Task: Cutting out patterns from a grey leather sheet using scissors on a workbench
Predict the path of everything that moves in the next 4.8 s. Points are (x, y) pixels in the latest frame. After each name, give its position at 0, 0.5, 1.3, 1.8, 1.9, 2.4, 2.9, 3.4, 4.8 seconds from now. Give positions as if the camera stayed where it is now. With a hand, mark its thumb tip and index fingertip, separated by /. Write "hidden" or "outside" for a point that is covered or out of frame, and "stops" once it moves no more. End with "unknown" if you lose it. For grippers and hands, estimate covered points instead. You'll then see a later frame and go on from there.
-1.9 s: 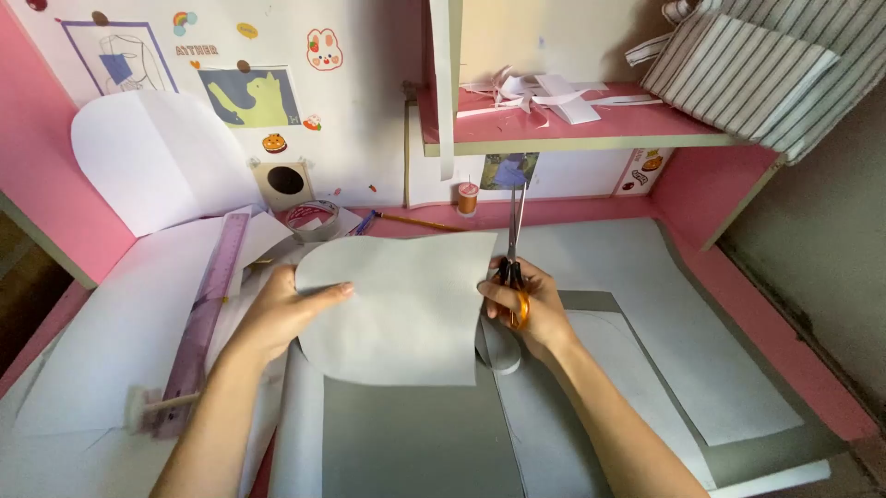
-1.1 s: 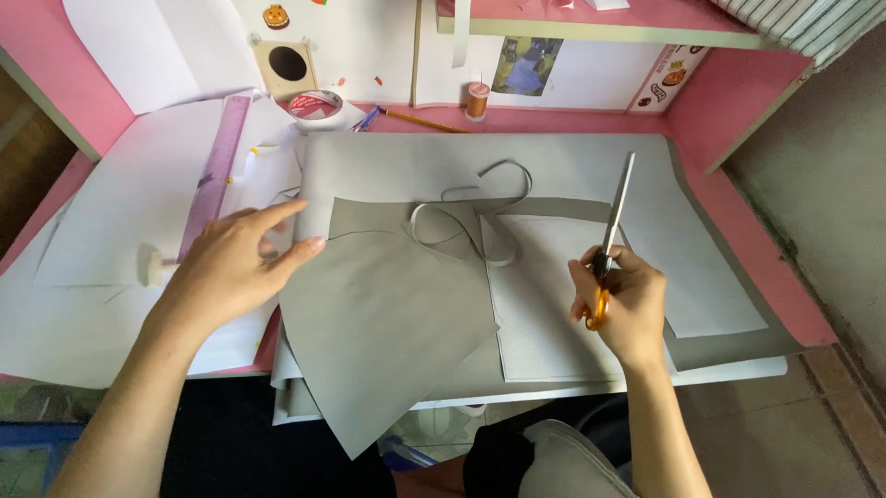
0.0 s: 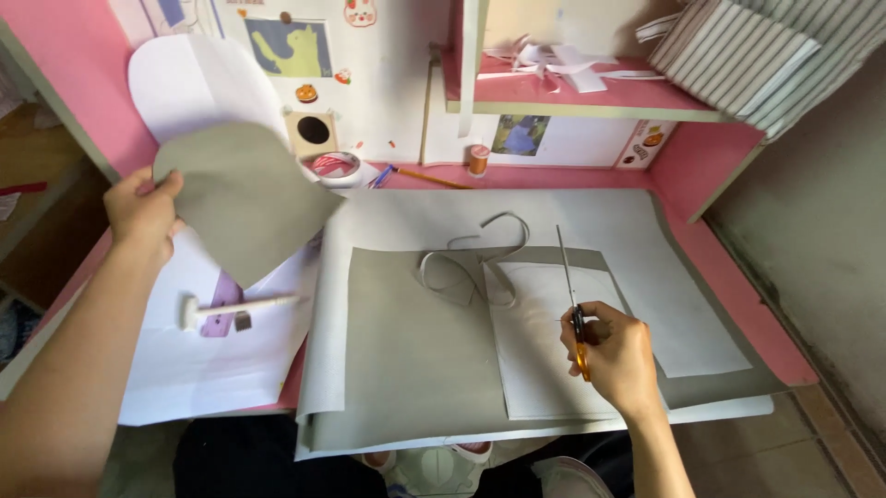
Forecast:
orange-handled scissors: (574, 311) (643, 293) (610, 290) (619, 271) (616, 271) (614, 269) (615, 267) (616, 267) (552, 206)
rounded grey leather cutout: (246, 196) (261, 208) stops
grey leather piece with traced outline: (551, 339) (551, 339) (551, 339) (551, 339) (551, 339) (551, 339) (551, 339) (551, 339) (457, 202)
curly grey leather trimmings: (473, 266) (473, 266) (473, 250) (557, 84) outside (582, 39) (587, 38) (596, 36) (552, 65)
left hand: (181, 175)/(167, 187) (477, 311)/(484, 298) (447, 273)/(450, 275) (575, 54)/(572, 44) outside (571, 39)/(567, 28) (584, 13)/outside (573, 25)/outside (433, 212)/(418, 202)
right hand: (570, 336)/(564, 335) (620, 304)/(623, 309) (593, 312)/(594, 308) (596, 277)/(597, 279) (593, 281)/(593, 285) (592, 277)/(594, 284) (593, 276)/(598, 284) (593, 276)/(597, 282) (533, 205)/(528, 207)

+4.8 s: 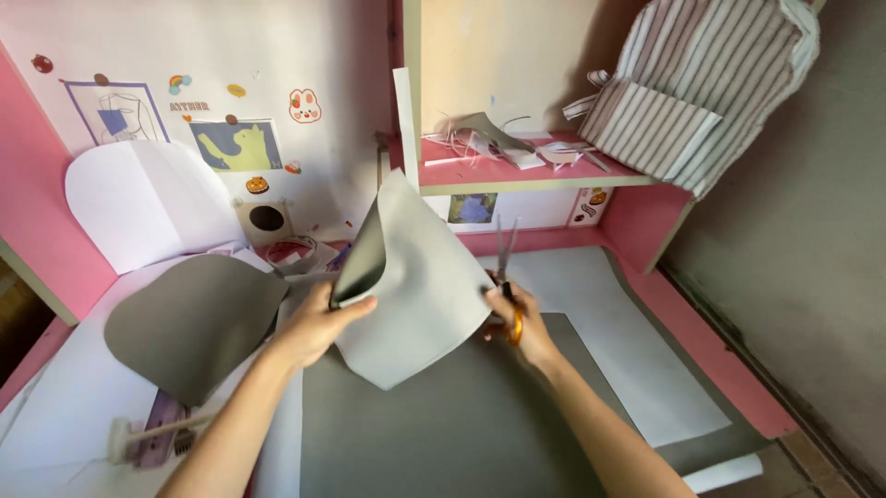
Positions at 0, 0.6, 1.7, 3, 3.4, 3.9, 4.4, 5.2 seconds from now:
orange-handled scissors: (505, 284) (486, 293) (462, 326) stops
grey leather piece with traced outline: (413, 284) (389, 325) (395, 352) (394, 349) (389, 347) (381, 349) (386, 365) (379, 366)
left hand: (386, 302)/(371, 290) (353, 313)/(331, 336) (363, 338)/(330, 348) (362, 334)/(329, 346) (359, 333)/(325, 345) (354, 333)/(316, 343) (360, 342)/(331, 346) (358, 341)/(328, 342)
right hand: (486, 285)/(482, 285) (464, 323)/(462, 299) (445, 338)/(446, 332) (437, 340)/(439, 328) (443, 345)/(444, 334) stops

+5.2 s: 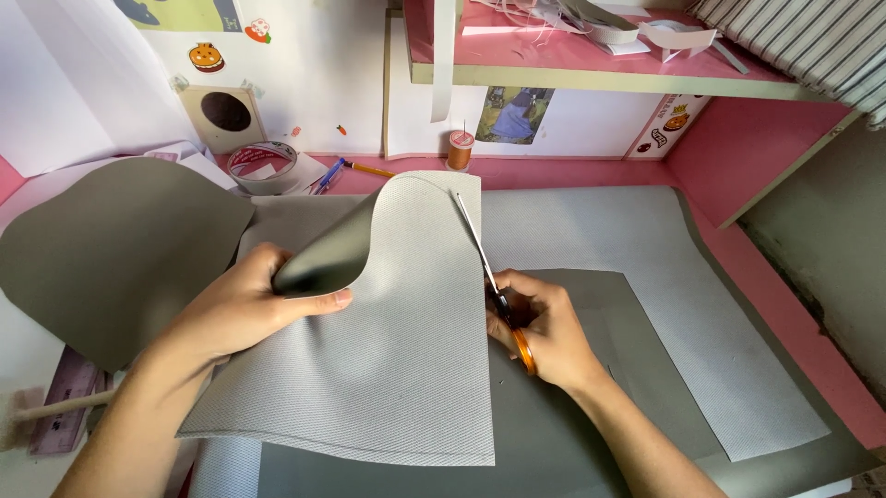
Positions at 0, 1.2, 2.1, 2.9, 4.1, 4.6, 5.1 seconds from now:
grey leather piece with traced outline: (381, 329) (383, 345) (380, 343) (370, 348) (360, 364) (348, 368) (351, 368)
left hand: (354, 307)/(307, 306) (356, 318)/(318, 303) (355, 313)/(305, 323) (345, 316)/(313, 302) (334, 333)/(302, 305) (326, 324)/(293, 309) (329, 325)/(294, 312)
right hand: (474, 317)/(474, 300) (475, 317)/(478, 302) (471, 318)/(473, 305) (467, 321)/(468, 311) (463, 326)/(465, 313) (464, 334)/(476, 333) (469, 333)/(486, 336)

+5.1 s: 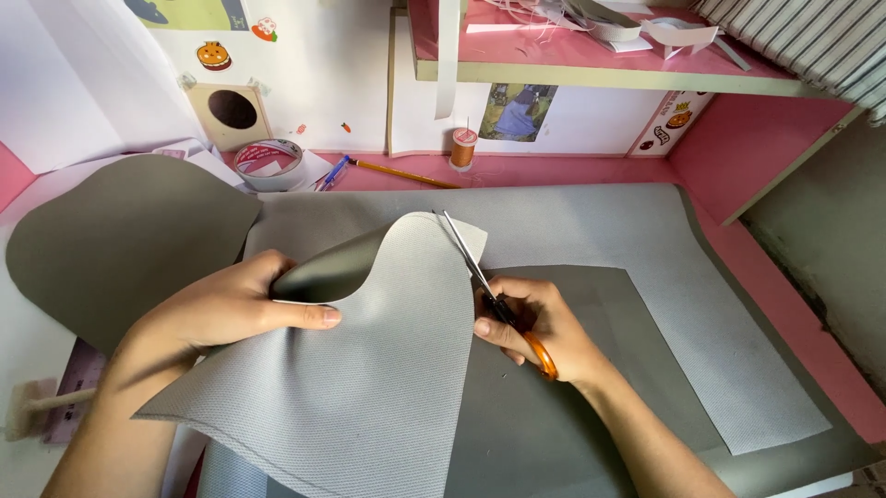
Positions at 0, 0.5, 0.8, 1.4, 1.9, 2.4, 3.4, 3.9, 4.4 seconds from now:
grey leather piece with traced outline: (356, 360) (360, 367) (354, 367) (345, 370) (350, 362) (350, 362) (344, 364) (339, 367) (358, 315)
left hand: (335, 317)/(300, 306) (343, 324)/(300, 315) (336, 327)/(298, 315) (329, 323)/(307, 313) (341, 313)/(301, 319) (337, 314)/(302, 312) (332, 318)/(302, 314) (329, 318)/(297, 317) (326, 263)/(344, 254)
right hand: (472, 325)/(488, 329) (467, 322)/(476, 319) (470, 330)/(472, 316) (464, 332)/(478, 330) (477, 336)/(478, 325) (472, 333)/(476, 324) (469, 334)/(466, 321) (467, 337)/(466, 319) (474, 313)/(490, 318)

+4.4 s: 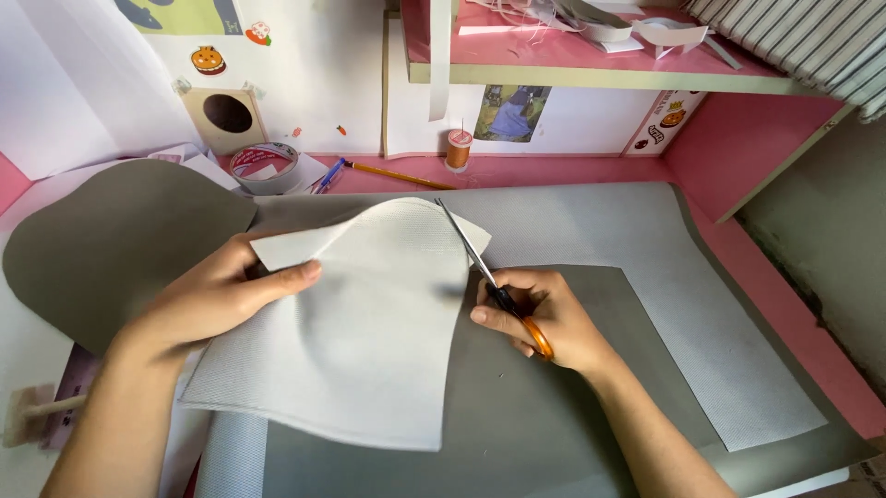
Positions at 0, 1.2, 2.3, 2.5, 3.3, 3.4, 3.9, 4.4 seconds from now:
orange-handled scissors: (494, 284) (510, 287) (512, 284) (511, 282) (531, 266) (529, 267) (510, 280) (506, 279)
grey leather piece with traced outline: (353, 318) (392, 283) (393, 284) (392, 282) (390, 283) (390, 286) (392, 279) (393, 278)
left hand: (321, 267)/(339, 257) (334, 246)/(321, 272) (324, 255)/(325, 271) (325, 252)/(326, 269) (324, 254)/(327, 268) (324, 259)/(326, 272) (325, 249)/(331, 257) (323, 248)/(329, 255)
right hand: (469, 315)/(485, 319) (484, 303)/(483, 296) (481, 297)/(485, 288) (481, 298)/(484, 289) (502, 275)/(499, 279) (502, 279)/(499, 280) (486, 304)/(485, 298) (483, 302)/(485, 294)

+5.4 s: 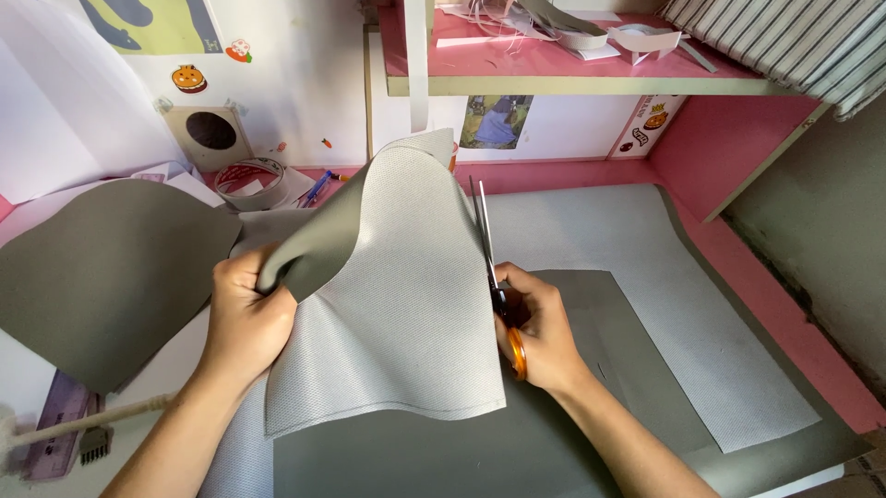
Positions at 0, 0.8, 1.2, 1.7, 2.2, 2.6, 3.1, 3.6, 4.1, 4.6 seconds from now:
orange-handled scissors: (496, 288) (493, 286) (496, 285) (480, 305) (561, 235) (555, 242) (509, 263) (520, 259) (519, 249) (483, 303)
grey leather piece with traced outline: (383, 288) (380, 286) (381, 288) (391, 408) (413, 312) (412, 303) (416, 318) (395, 337) (409, 347) (327, 255)
left hand: (310, 264)/(319, 272) (311, 264)/(318, 274) (310, 261)/(315, 273) (407, 316)/(405, 344) (194, 231)/(342, 241) (381, 293)/(347, 288) (406, 316)/(385, 299) (345, 320)/(376, 271) (400, 321)/(366, 303) (286, 241)/(278, 249)
right hand: (479, 307)/(474, 296) (474, 308)/(472, 296) (477, 306)/(474, 294) (445, 340)/(451, 296) (508, 257)/(531, 239) (500, 260)/(524, 244) (467, 301)/(481, 274) (467, 306)/(480, 277) (470, 284)/(489, 264) (478, 342)/(460, 335)

